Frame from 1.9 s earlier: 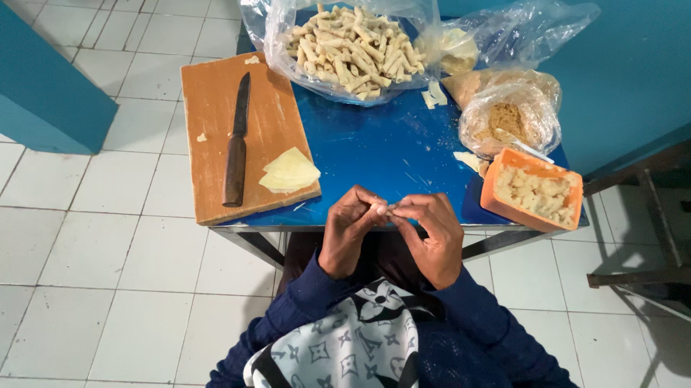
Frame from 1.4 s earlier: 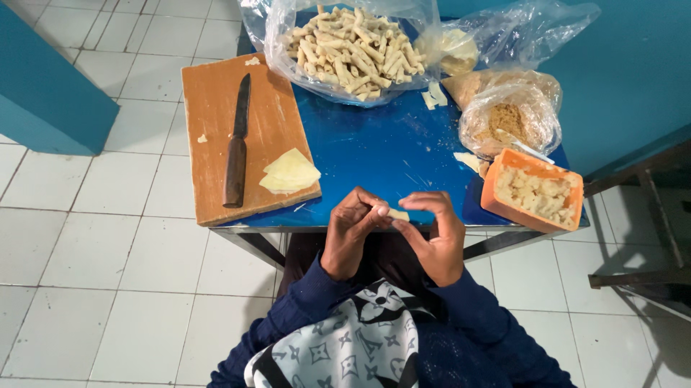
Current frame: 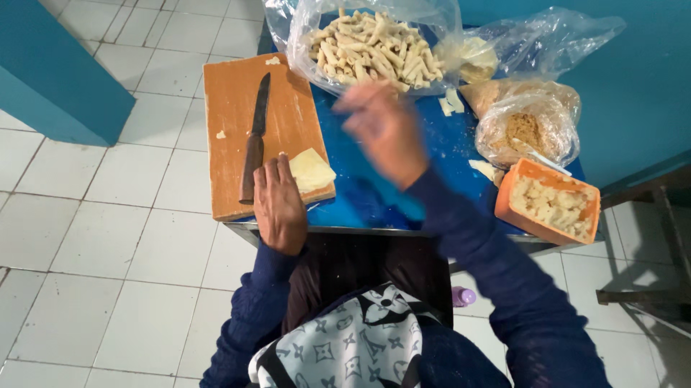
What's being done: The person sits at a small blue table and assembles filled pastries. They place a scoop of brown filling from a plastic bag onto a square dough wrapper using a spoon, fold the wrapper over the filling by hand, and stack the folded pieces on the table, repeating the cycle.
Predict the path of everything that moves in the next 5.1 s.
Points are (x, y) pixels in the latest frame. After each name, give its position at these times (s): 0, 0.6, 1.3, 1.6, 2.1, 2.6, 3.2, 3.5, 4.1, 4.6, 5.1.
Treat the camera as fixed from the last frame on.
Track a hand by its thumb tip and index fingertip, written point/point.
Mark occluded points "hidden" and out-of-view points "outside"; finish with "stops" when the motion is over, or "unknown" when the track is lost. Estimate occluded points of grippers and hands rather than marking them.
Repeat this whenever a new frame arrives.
stack of pale dough wrappers: (311, 171) (312, 173) (390, 183) (388, 192) (389, 198) (391, 205) (390, 205) (385, 195) (385, 197) stops
thin dough wrapper: hidden hidden hidden hidden hidden hidden hidden (425, 169) (412, 157) stops
thin dough wrapper: hidden hidden hidden hidden hidden hidden hidden hidden hidden (429, 150) (414, 164)
left hand: (287, 180)/(282, 150) (286, 176)/(286, 172) (385, 175)/(388, 175) (387, 186)/(384, 184) (389, 191)/(387, 193) (389, 195)/(387, 199) (394, 196)/(384, 196) (375, 189)/(366, 199) (379, 189)/(375, 198) (382, 203)/(372, 184) (380, 209)/(371, 188)
right hand: (352, 123)/(353, 99) (361, 136)/(357, 136) (406, 177)/(404, 177) (399, 185)/(397, 185) (397, 196)/(398, 189) (396, 198)/(401, 194) (407, 194)/(401, 195) (450, 160)/(444, 159) (402, 198)/(404, 180) (441, 152)/(439, 150) (414, 180)/(409, 173)

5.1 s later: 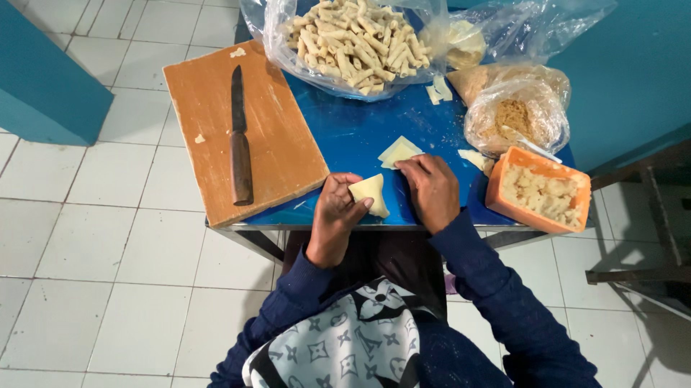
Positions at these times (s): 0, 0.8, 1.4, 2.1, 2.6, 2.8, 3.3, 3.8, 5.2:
stack of pale dough wrappers: (370, 195) (385, 195) (373, 196) (369, 192) (375, 185) (381, 194) (381, 195) (358, 180) (376, 190)
thin dough wrapper: hidden hidden (408, 181) (403, 166) stops
thin dough wrapper: hidden hidden hidden hidden hidden hidden (392, 189) (427, 154) (404, 176)
left hand: (370, 201)/(360, 181) (380, 196)/(370, 176) (362, 184)/(358, 187) (357, 185)/(354, 188) (355, 185)/(368, 190) (381, 194)/(366, 184) (372, 193)/(371, 193) (346, 185)/(344, 180) (371, 193)/(369, 190)
right hand: (404, 171)/(399, 164) (394, 196)/(391, 191) (425, 172)/(423, 169) (403, 180)/(402, 174) (383, 193)/(383, 186) (392, 193)/(386, 191) (406, 186)/(397, 186) (448, 152)/(447, 150) (387, 195)/(392, 189)

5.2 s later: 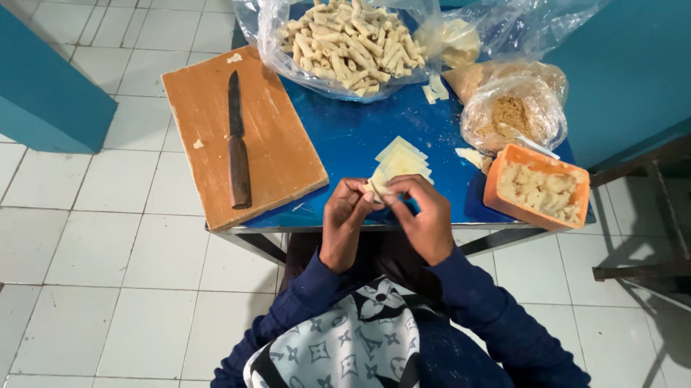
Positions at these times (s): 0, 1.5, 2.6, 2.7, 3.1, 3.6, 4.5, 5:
stack of pale dough wrappers: (376, 191) (397, 195) (406, 196) stops
left hand: (371, 193)/(369, 190) (389, 192)/(376, 182) (399, 221)/(400, 196) stops
right hand: (387, 195)/(392, 189) (407, 194)/(414, 189) (520, 230)/(535, 197) (526, 231)/(544, 199) (515, 224)/(528, 208) (513, 225)/(527, 212) (514, 224)/(533, 212) (514, 222)/(539, 205)

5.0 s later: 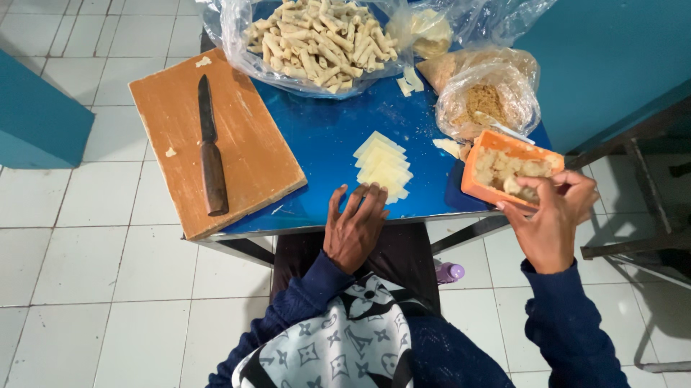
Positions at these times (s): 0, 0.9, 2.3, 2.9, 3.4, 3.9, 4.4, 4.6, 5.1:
right hand: (499, 208)/(522, 190) (506, 212)/(527, 188) (484, 201)/(494, 189) (483, 203)/(491, 187) (418, 213)/(408, 190) (414, 191)/(389, 174) (428, 181)/(406, 160) (421, 193)/(384, 174) (428, 171)/(408, 151)

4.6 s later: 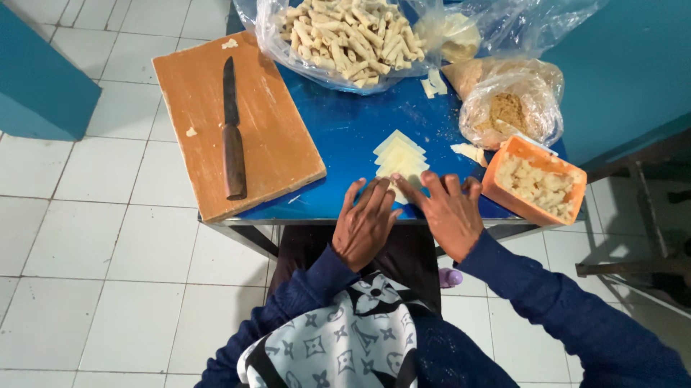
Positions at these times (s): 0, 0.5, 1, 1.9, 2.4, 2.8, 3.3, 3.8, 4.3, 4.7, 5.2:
left hand: (399, 212)/(393, 193) (403, 210)/(392, 188) (401, 206)/(393, 180) (401, 193)/(388, 164) (400, 193)/(388, 167) (384, 190)/(384, 172) (391, 210)/(389, 186) (390, 208)/(388, 187) (388, 207)/(387, 188) (387, 206)/(386, 188) (383, 204)/(382, 188)
right hand: (430, 197)/(395, 175) (439, 176)/(420, 154) (431, 171)/(405, 147) (432, 148)/(397, 125) (425, 153)/(395, 129) (439, 187)/(403, 159) (439, 181)/(419, 156) (443, 181)/(410, 156) (441, 160)/(425, 138) (538, 119)/(534, 115) (571, 184)/(572, 167)

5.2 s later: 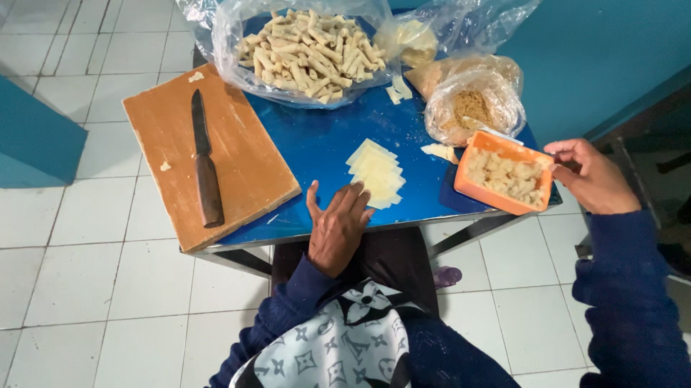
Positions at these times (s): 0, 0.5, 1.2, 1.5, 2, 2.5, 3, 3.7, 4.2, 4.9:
white plastic spoon: (494, 131) (494, 131) (485, 125) (478, 122) (445, 140) (391, 194) (398, 195) (451, 136) stops
left hand: (370, 211)/(367, 196) (370, 211)/(369, 195) (369, 209)/(368, 197) (367, 211)/(367, 196) (364, 201)/(352, 190) (365, 201)/(356, 195) (365, 200)/(361, 200) (364, 198)/(361, 194) (369, 199)/(366, 191) (370, 197)/(368, 189)
right hand: (552, 168)/(551, 152) (558, 121)/(546, 107) (483, 114)/(479, 114) (475, 122)/(476, 120) (467, 147)/(459, 145) (413, 199)/(412, 195) (424, 204)/(416, 195) (426, 186)/(415, 176) (404, 199)/(406, 190) (399, 199)/(395, 185)

